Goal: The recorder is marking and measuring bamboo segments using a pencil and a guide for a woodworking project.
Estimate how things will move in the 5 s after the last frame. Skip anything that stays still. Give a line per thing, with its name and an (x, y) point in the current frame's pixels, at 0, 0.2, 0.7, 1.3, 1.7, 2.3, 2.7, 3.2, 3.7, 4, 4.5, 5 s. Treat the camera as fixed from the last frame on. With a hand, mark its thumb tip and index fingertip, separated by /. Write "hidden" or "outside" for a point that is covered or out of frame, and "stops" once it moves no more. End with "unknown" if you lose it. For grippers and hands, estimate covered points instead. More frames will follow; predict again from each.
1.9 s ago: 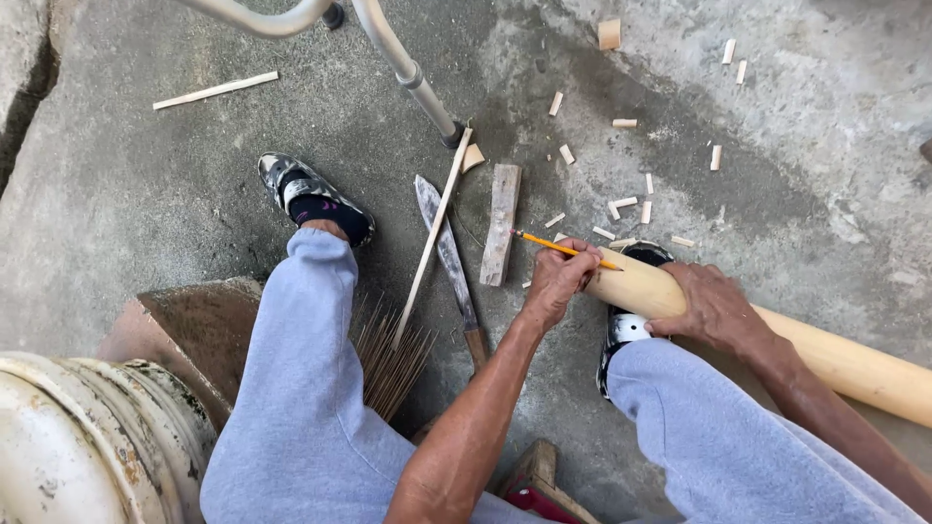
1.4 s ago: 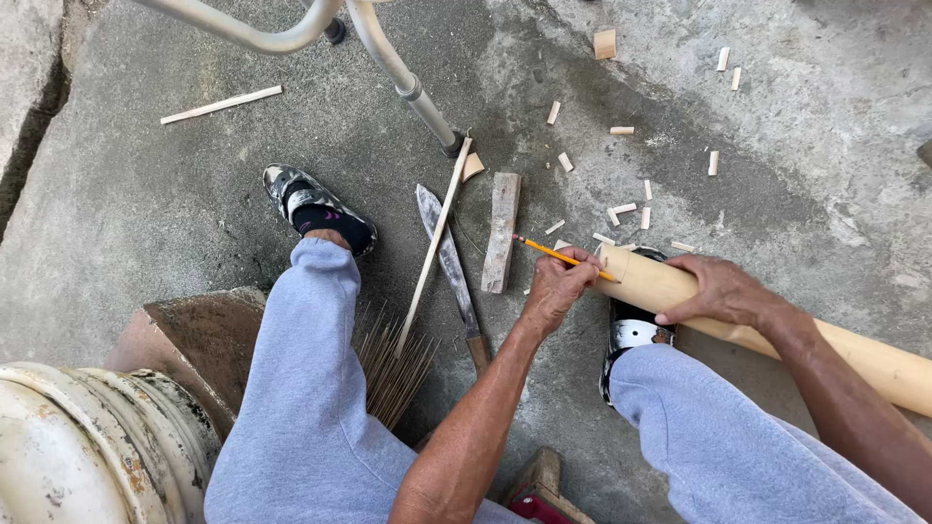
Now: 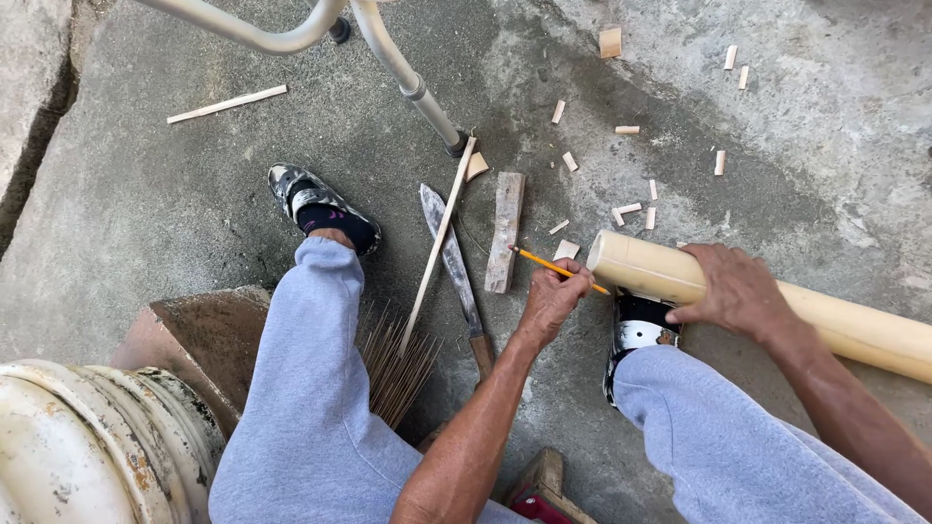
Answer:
yellow pencil: (559, 271) (559, 256) (564, 251) (560, 259) (561, 254) (559, 271) (560, 258) (560, 272) (566, 251) (505, 257) (425, 280) (272, 351)
thick bamboo tube: (776, 309) (776, 318) (780, 320) (778, 316) (774, 318) (775, 318) (779, 316) (780, 315) (778, 317) (771, 318) (747, 254) (709, 154)
left hand: (589, 279)/(590, 281) (590, 265)/(591, 262) (598, 261)/(599, 262) (595, 272)/(595, 270) (594, 262)/(595, 262) (592, 278)/(592, 276) (594, 266)/(596, 264) (592, 282)/(592, 281) (600, 260)/(600, 258) (539, 254)/(539, 246) (454, 268)/(458, 258) (282, 346)/(316, 316)
right hand: (665, 325)/(679, 259) (671, 334)/(679, 267) (674, 333)/(672, 271) (662, 331)/(681, 264) (661, 325)/(675, 267) (666, 325)/(674, 268) (664, 325)/(673, 267) (669, 321)/(674, 265) (668, 323)/(674, 269) (770, 356)/(770, 287) unknown

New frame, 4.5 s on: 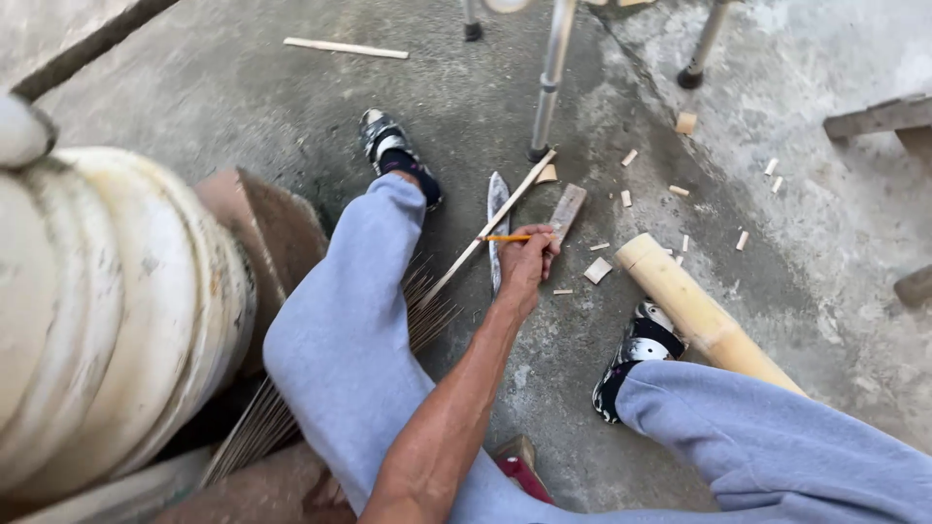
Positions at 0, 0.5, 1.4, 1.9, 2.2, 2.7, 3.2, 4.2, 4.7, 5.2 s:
yellow pencil: (515, 237) (465, 196) (550, 281) (567, 281) (569, 276) (571, 274) (567, 278) (576, 279) (563, 275) (593, 274)
thick bamboo tube: (768, 305) (780, 206) (643, 235) (655, 237) (656, 237) (656, 237) (659, 238) (661, 238) (661, 239) (652, 237)
left hand: (546, 235)/(551, 229) (498, 184)/(520, 178) (603, 301)/(609, 295) (622, 306)/(623, 306) (624, 304)/(625, 303) (624, 304)/(626, 306) (624, 311)/(626, 312) (628, 312)/(630, 315) (618, 316)/(622, 317) (636, 312)/(636, 309)

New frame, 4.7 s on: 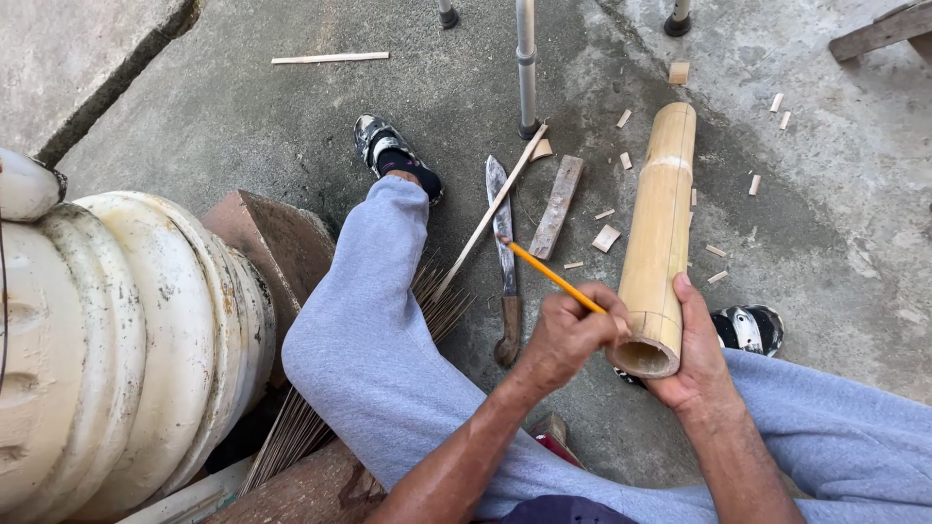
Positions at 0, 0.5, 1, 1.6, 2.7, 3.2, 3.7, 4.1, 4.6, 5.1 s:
yellow pencil: (561, 284) (592, 278) (601, 286) (560, 306) (584, 373) (590, 381) (596, 382) (598, 375) (598, 370) (595, 367)
thick bamboo tube: (660, 233) (651, 231) (656, 230) (658, 229) (649, 215) (663, 204) (656, 197) stops
left hand: (622, 321)/(626, 321) (641, 313)/(641, 310) (643, 320)/(642, 321) (631, 326)/(629, 320) (640, 327)/(632, 318) (643, 323)/(632, 317) (647, 327)/(632, 313) (648, 321)/(633, 313) (647, 317)/(636, 304) (645, 316)/(636, 306)
right hand: (683, 280)/(639, 277) (659, 285)/(624, 288) (662, 285)/(630, 289) (676, 272)/(634, 274) (686, 255)/(639, 254) (726, 213)/(657, 209) (724, 192)/(649, 195) stops

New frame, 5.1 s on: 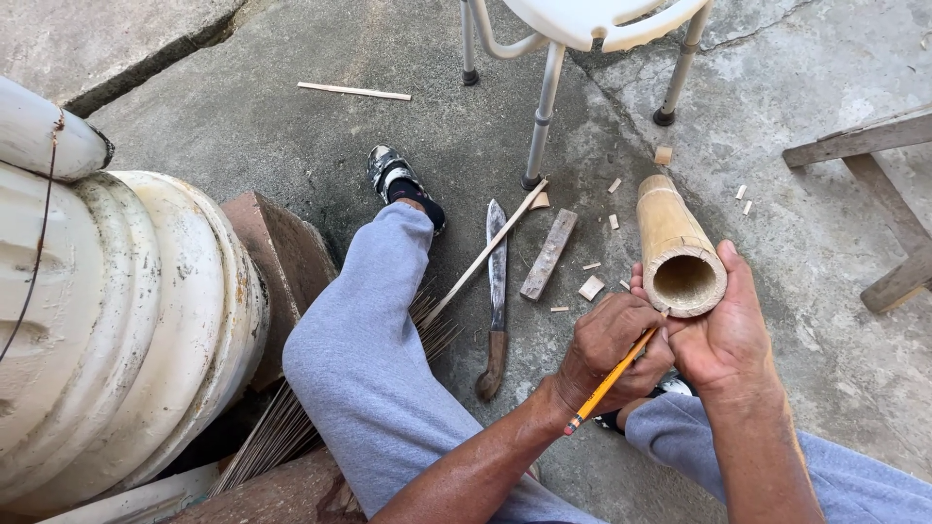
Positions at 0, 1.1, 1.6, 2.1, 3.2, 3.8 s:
yellow pencil: (616, 373) (548, 346) (576, 318) (591, 289) (598, 297) (612, 287)
thick bamboo tube: (673, 239) (651, 254) (652, 262) stops
left hand: (662, 332)/(659, 319) (597, 310)/(597, 300) (637, 314)/(635, 306) (647, 313)/(647, 311) (644, 327)/(643, 330) (655, 324)/(653, 322)
right hand: (729, 241)/(665, 238) (667, 275)/(630, 277) (674, 289)/(640, 289) (679, 294)/(637, 295) (678, 297)/(637, 300) (671, 299)/(632, 302)

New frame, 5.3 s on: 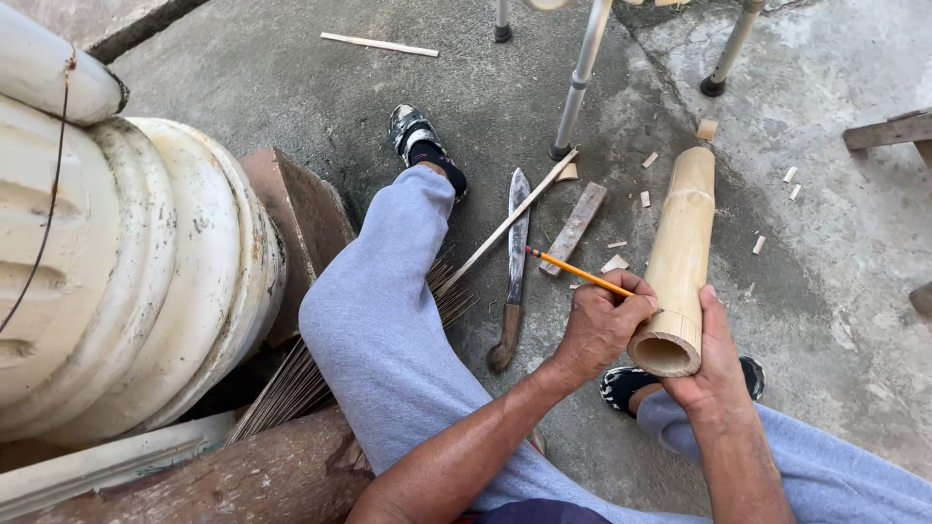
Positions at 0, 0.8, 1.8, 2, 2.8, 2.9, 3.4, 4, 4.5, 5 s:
yellow pencil: (588, 278) (594, 267) (630, 202) (631, 259) (595, 288) (595, 279) (600, 275) (602, 282) (596, 274) (633, 278)
thick bamboo tube: (681, 252) (680, 248) (695, 166) (714, 240) (674, 255) stops
left hand: (651, 300)/(650, 301) (657, 298)/(657, 301) (687, 242)/(678, 186) (673, 283)/(678, 208) (651, 305)/(653, 301) (650, 306)/(652, 305) (652, 306)/(653, 306) (654, 319)/(657, 320) (653, 313)/(653, 311) (672, 316)/(674, 312)
right hand: (710, 288)/(669, 281) (711, 284)/(669, 277) (626, 328)/(665, 294) (733, 276)/(695, 279) (690, 283)/(656, 280) (691, 283)/(657, 280) (692, 287)/(658, 284) (696, 287)/(661, 284) (694, 285)/(660, 282) (683, 288)/(649, 288)

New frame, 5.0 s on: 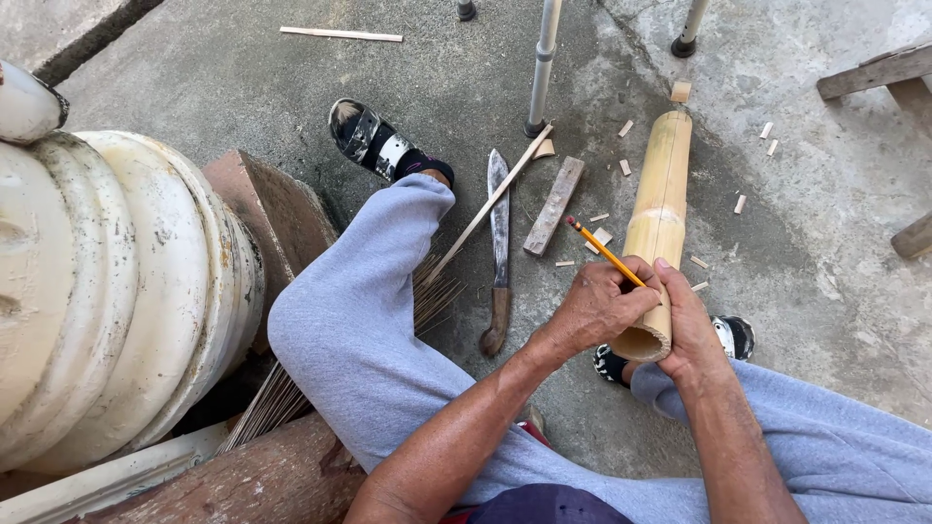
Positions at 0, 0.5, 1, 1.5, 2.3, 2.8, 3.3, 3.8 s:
yellow pencil: (612, 258) (608, 259) (603, 271) (556, 259) (573, 300) (591, 315) (590, 310) (575, 254)
thick bamboo tube: (655, 229) (655, 227) (654, 228) (658, 232) (623, 226) (654, 228) (667, 221) (666, 219)
left hand: (652, 294)/(655, 290) (650, 293)/(651, 290) (644, 311)/(646, 309) (611, 287)/(619, 287) (615, 300)/(616, 294) (623, 302)/(618, 311) (619, 289)/(611, 274) (639, 266)/(643, 264)
right hand: (664, 264)/(631, 266) (660, 264)/(630, 267) (659, 265)/(630, 271) (668, 263)/(639, 267) (641, 263)/(623, 265) (649, 266)/(660, 256) (690, 253)/(657, 249) (691, 250)/(653, 244)

